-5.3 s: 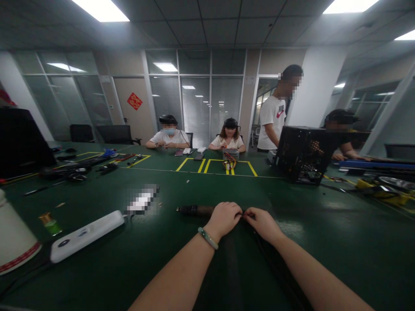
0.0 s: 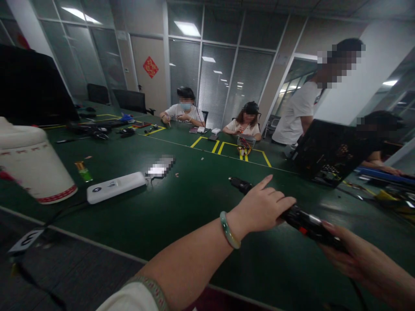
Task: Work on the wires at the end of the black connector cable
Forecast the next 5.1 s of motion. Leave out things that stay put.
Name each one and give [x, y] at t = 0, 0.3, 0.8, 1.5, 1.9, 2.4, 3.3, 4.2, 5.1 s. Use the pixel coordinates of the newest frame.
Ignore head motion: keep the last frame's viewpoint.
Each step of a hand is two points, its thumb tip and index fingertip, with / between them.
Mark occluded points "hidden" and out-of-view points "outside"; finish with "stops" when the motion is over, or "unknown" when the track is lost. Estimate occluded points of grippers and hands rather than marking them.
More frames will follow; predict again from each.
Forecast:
black electric screwdriver with cable: [290, 215] [245, 192] [230, 188] [230, 189] [231, 190] [229, 190] [225, 195] stops
left hand: [285, 215]/[298, 202] [252, 196]/[253, 188] [249, 201]/[245, 184] [252, 204]/[245, 185] [251, 203]/[245, 186] [251, 203]/[247, 188] [258, 212]/[255, 199] [256, 207]/[259, 200] [257, 203]/[256, 201]
right hand: [322, 225]/[317, 244] [276, 194]/[275, 186] [280, 227]/[274, 216] [290, 219]/[285, 220] [288, 225]/[280, 220] [288, 215]/[285, 211] [294, 229]/[289, 226] [267, 215]/[268, 216] [263, 208]/[263, 211]

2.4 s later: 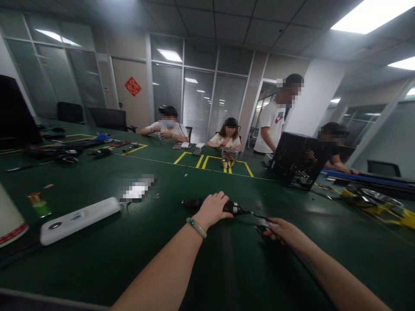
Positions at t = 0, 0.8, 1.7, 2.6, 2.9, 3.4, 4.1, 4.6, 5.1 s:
left hand: [234, 217]/[229, 202] [240, 226]/[237, 213] [238, 220]/[241, 213] [239, 217]/[238, 214] [242, 221]/[241, 218] stops
right hand: [269, 225]/[267, 220] [275, 238]/[271, 236] [248, 228]/[250, 229] [246, 220]/[246, 224] [248, 223]/[249, 227] [246, 221]/[245, 223] [246, 224]/[244, 224] [245, 220]/[244, 223] [245, 220]/[244, 223]

